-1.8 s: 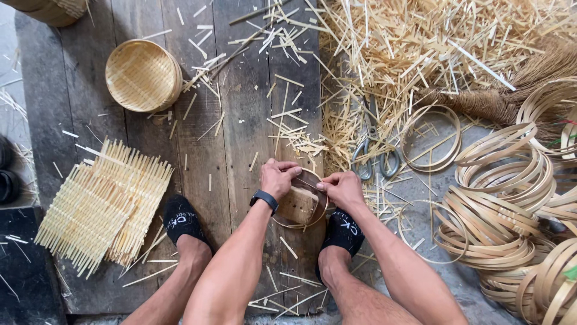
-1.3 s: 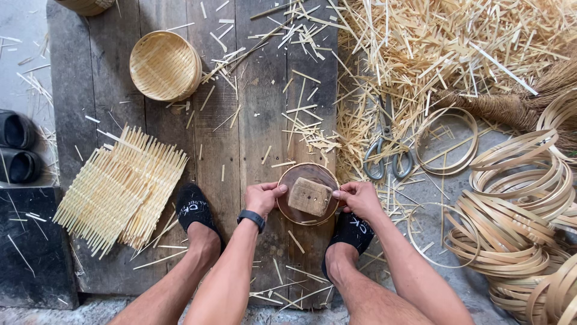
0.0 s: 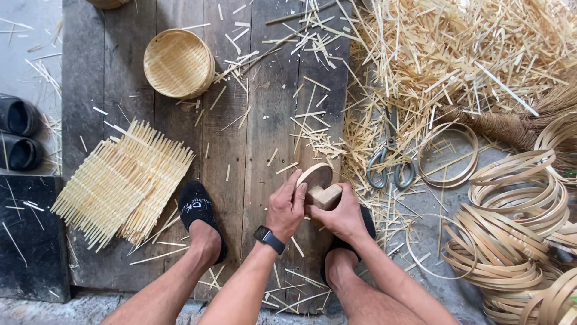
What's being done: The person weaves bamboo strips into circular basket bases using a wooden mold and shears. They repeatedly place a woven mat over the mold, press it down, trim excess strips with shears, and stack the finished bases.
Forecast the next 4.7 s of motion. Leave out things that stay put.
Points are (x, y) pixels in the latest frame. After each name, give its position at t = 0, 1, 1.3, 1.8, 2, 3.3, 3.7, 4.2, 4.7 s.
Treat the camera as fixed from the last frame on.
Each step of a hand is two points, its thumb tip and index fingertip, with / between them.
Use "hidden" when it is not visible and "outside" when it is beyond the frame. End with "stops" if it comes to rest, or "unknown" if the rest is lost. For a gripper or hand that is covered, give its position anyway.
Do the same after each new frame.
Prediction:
round wooden mold with block handle: (322, 192) (339, 204) (333, 210) (329, 217) (330, 217) (292, 183) (292, 183) (292, 183) hidden
round woven bamboo basket base: (312, 181) (275, 175) (272, 169) (162, 60) (165, 61) stops
woven bamboo mat: (99, 191) (99, 191) (99, 191) (99, 191) (99, 191) (105, 202) (106, 198) (82, 111) (289, 186)
left hand: (304, 186)/(300, 169) (261, 158)/(249, 150) (288, 202)/(292, 189) (182, 98)/(185, 91) (184, 98)/(186, 90) (132, 211)/(111, 195) (133, 204)/(124, 201) (110, 146)/(115, 156) (290, 205)/(273, 178)
right hand: (309, 209)/(333, 189) (350, 214)/(344, 191) (346, 220)/(337, 195) (345, 223)/(336, 202) (347, 224)/(338, 203) (343, 201)/(336, 200) (344, 199)/(338, 197) (345, 190)/(333, 189) (327, 183)/(329, 174)

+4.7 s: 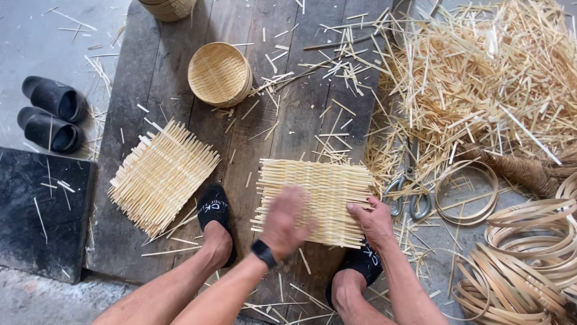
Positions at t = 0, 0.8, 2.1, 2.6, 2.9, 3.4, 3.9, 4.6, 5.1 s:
woven bamboo mat: (313, 202) (314, 195) (319, 186) (323, 197) stops
thin bamboo hoop: (466, 192) (466, 192) (473, 184) (481, 180) (420, 265) outside (359, 228) (335, 254) (323, 199)
left hand: (311, 221)/(300, 192) (284, 191)/(273, 180) (314, 192)/(332, 178) (361, 199)/(359, 180) (376, 193)/(391, 193) (352, 199)/(352, 262) (299, 172)/(321, 188) (306, 172)/(299, 197) (295, 178)/(293, 177)
right hand: (348, 206)/(350, 198) (346, 203)/(352, 193) (425, 193)/(434, 192) (439, 201)/(444, 201) (395, 252)/(412, 234) (366, 274)/(364, 267) (441, 216)/(409, 204) (399, 197)/(385, 229) (359, 194)/(363, 189)

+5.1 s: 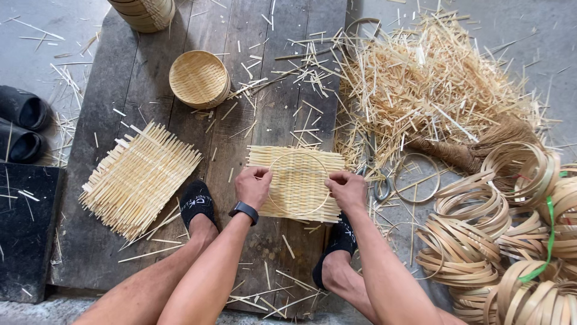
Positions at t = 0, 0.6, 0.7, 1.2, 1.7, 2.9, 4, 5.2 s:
round wooden mold with block handle: hidden hidden hidden hidden hidden hidden (290, 189) (301, 184)
large metal shears: (372, 172) (372, 172) (372, 172) (372, 172) (372, 172) (372, 172) (372, 172) (336, 194)
left hand: (270, 171)/(267, 171) (269, 173)/(265, 168) (270, 173)/(265, 169) (268, 173)/(265, 170) (267, 180)/(264, 176) (293, 145)/(294, 146) (278, 211)/(277, 202) (302, 202)/(296, 166)
right hand: (326, 181)/(329, 177) (326, 178)/(327, 173) (327, 176)/(328, 171) (325, 177)/(328, 174) (325, 179)/(328, 175) (300, 148)/(298, 145) (362, 199)/(373, 190) (351, 201)/(358, 197)

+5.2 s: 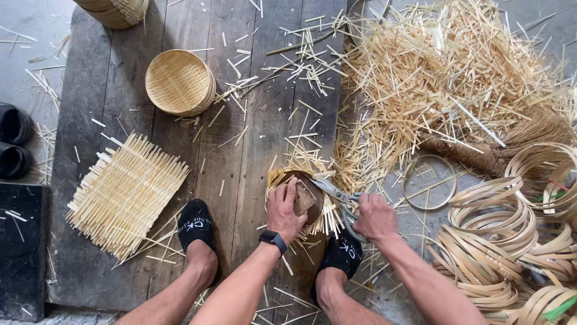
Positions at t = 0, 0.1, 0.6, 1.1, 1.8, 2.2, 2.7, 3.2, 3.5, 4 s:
round wooden mold with block handle: (301, 196) (300, 197) (303, 202) (302, 202) (303, 204) (306, 202) (303, 206) (302, 203) (303, 204) (301, 208)
left hand: (303, 214)/(295, 177) (302, 214)/(296, 178) (297, 218)/(309, 185) (315, 217)/(296, 181) (298, 228)/(313, 191) (307, 222)/(310, 185) (299, 228)/(318, 193) (310, 235)/(313, 190) (304, 226)/(313, 195) (295, 231)/(319, 201)
right hand: (359, 209)/(366, 204) (367, 207)/(371, 201) (362, 198)/(370, 193) (361, 203)/(372, 196) (360, 197)/(367, 195) (361, 198)/(367, 193) (361, 198)/(368, 196) (363, 195)/(369, 197) (352, 200)/(364, 194) (358, 199)/(365, 198)

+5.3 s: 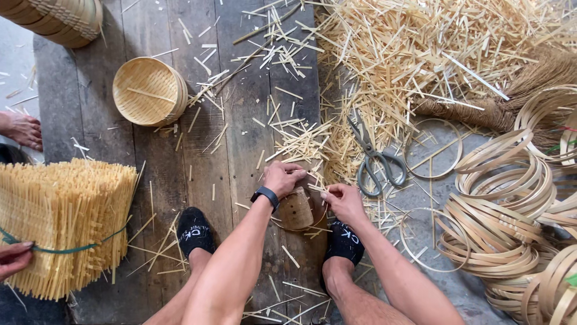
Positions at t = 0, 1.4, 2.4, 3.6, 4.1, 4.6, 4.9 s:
round wooden mold with block handle: (298, 206) (293, 200) (309, 220) (338, 225) (342, 229) (284, 208) (281, 200)
woven bamboo mat: (298, 203) (292, 201) (278, 211) (134, 95) (131, 101) (127, 96) (127, 96)
left hand: (305, 173)/(300, 169) (279, 219)/(282, 214) (253, 197)/(261, 188) (154, 132)/(157, 119) (159, 132)/(147, 116) (256, 197)/(254, 186) (76, 213)/outside
right hand: (323, 194)/(326, 191) (317, 212)/(317, 215) (319, 218)/(314, 210) (355, 220)/(342, 210) (360, 223)/(349, 214) (313, 197)/(299, 195) (325, 211)/(320, 213)

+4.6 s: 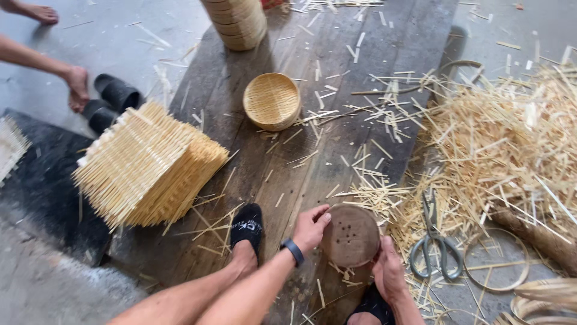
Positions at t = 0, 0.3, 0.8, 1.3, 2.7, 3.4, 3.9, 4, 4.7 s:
woven bamboo mat: (133, 162) (140, 165) (117, 106) (348, 228) (364, 220) (346, 225) (347, 222) (350, 221) (354, 216)
thin bamboo hoop: (496, 260) (496, 260) (496, 260) (496, 260) (496, 260) (496, 260) (496, 260) (496, 260) (511, 254)
left hand: (330, 214)/(330, 205) (204, 157)/(174, 121) (149, 169)/(141, 156) (338, 276)/(352, 261) (348, 233)/(368, 224) (330, 240)/(354, 226) (327, 237)/(358, 226) (333, 236)/(363, 226) (339, 248)/(371, 220)
right hand: (384, 237)/(366, 231) (379, 257)/(370, 258) (381, 257)/(372, 254) (383, 246)/(378, 239) (390, 238)/(391, 222) (396, 210)/(416, 204) (476, 199)/(475, 199) (558, 228)/(552, 225) (504, 273)/(502, 264)

